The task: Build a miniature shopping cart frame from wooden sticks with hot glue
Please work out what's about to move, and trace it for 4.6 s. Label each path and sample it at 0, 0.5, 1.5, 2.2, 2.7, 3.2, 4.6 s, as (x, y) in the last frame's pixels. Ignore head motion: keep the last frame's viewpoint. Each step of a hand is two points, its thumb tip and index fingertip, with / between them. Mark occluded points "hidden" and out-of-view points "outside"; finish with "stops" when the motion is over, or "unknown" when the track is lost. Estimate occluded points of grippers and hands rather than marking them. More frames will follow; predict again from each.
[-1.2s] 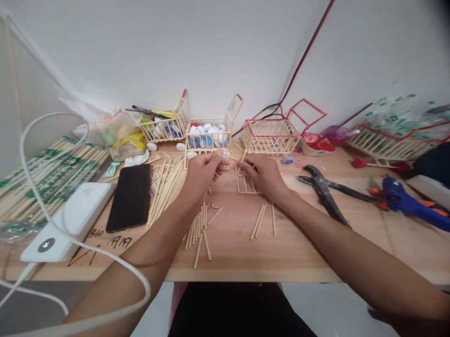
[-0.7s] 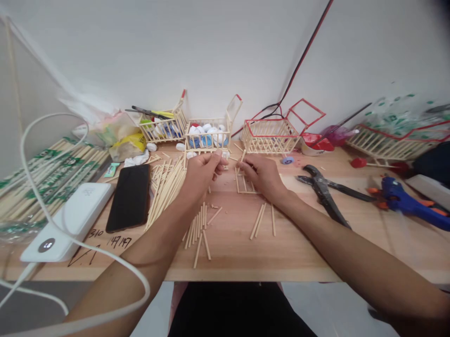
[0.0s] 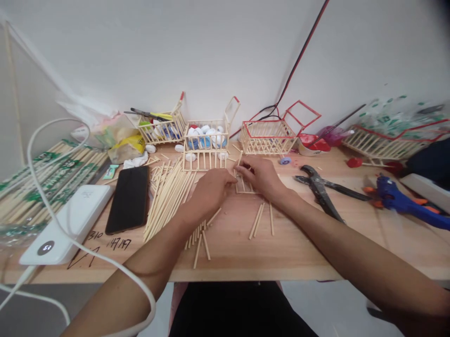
left hand: (229, 183)/(237, 188) (231, 187)/(237, 192) (231, 187)/(237, 193) (229, 187)/(236, 193) (229, 187)/(235, 194) (230, 187)/(235, 194) (228, 175)/(234, 176)

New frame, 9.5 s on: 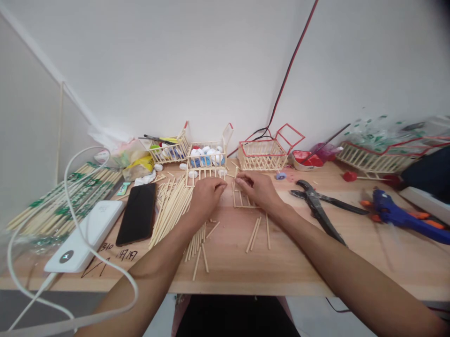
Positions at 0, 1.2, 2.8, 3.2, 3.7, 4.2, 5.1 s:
blue hot glue gun: (392, 210) (392, 210) (392, 208) (395, 211) (425, 212) (306, 179) (287, 186)
short wooden stick: (268, 233) (268, 234) hidden hidden hidden (232, 183) (231, 180)
left hand: (225, 186)/(229, 188) (226, 184)/(230, 188) (252, 206)/(256, 206) (251, 203)/(254, 205) (247, 198)/(249, 204) (236, 184)/(237, 185) (230, 183)/(232, 185)
right hand: (237, 181)/(236, 182) (269, 224)/(264, 226) (366, 216)/(390, 197) (406, 223)/(408, 212) (416, 217)/(418, 213) (291, 193)/(285, 199) (283, 197)/(275, 214)

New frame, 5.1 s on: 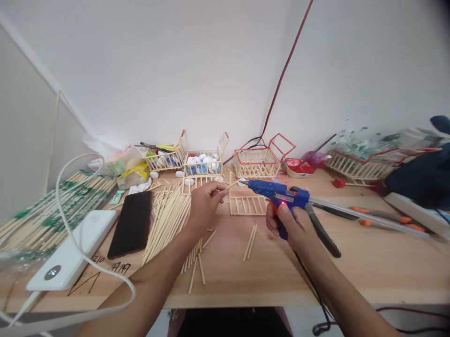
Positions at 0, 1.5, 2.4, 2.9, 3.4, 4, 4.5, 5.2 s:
blue hot glue gun: (281, 195) (281, 194) (289, 190) (343, 201) (351, 208) (363, 217) stops
short wooden stick: (227, 188) (224, 186) (230, 180) (233, 181) (232, 182) (231, 180) (225, 179) (210, 180)
left hand: (226, 191)/(228, 193) (224, 189)/(226, 191) (231, 187)/(230, 189) (232, 190)/(232, 191) (233, 190)/(232, 192) (233, 190)/(231, 192) (228, 186)/(227, 188) (212, 175)/(210, 179)
right hand: (277, 205)/(271, 221) (278, 204)/(280, 231) (288, 198)/(275, 208) (333, 212)/(349, 209) unknown

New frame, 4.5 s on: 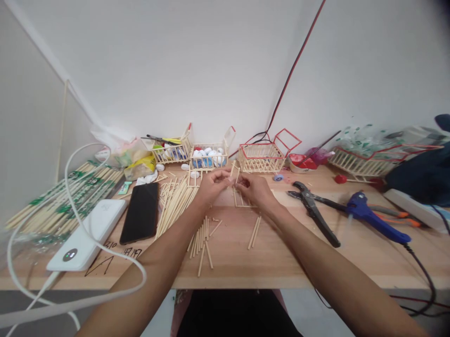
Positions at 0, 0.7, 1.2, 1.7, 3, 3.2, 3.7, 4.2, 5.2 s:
short wooden stick: (232, 171) (217, 173) (216, 173) (216, 174) (216, 175) (216, 175) (217, 175) (217, 175) (190, 154)
left hand: (234, 178)/(233, 180) (219, 167)/(217, 171) (219, 168)/(216, 172) (219, 168)/(217, 172) (220, 169)/(218, 173) (221, 169)/(218, 173) (221, 170)/(219, 173) (223, 172)/(220, 176) (195, 154)/(201, 156)

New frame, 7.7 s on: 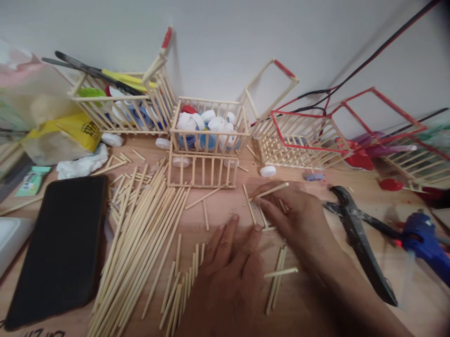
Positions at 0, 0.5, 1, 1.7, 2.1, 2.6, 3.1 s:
short wooden stick: (270, 192) (268, 191) (269, 192) (259, 189) (260, 191) (267, 188) (268, 188)
left hand: (248, 271)/(261, 254) (250, 273)/(261, 261) (254, 275)/(259, 265) stops
right hand: (259, 198)/(254, 199) (258, 198)/(253, 199) (258, 198)/(254, 190) (252, 194)/(262, 208) (255, 194)/(261, 206) (265, 188)/(265, 200) (264, 191)/(262, 200)

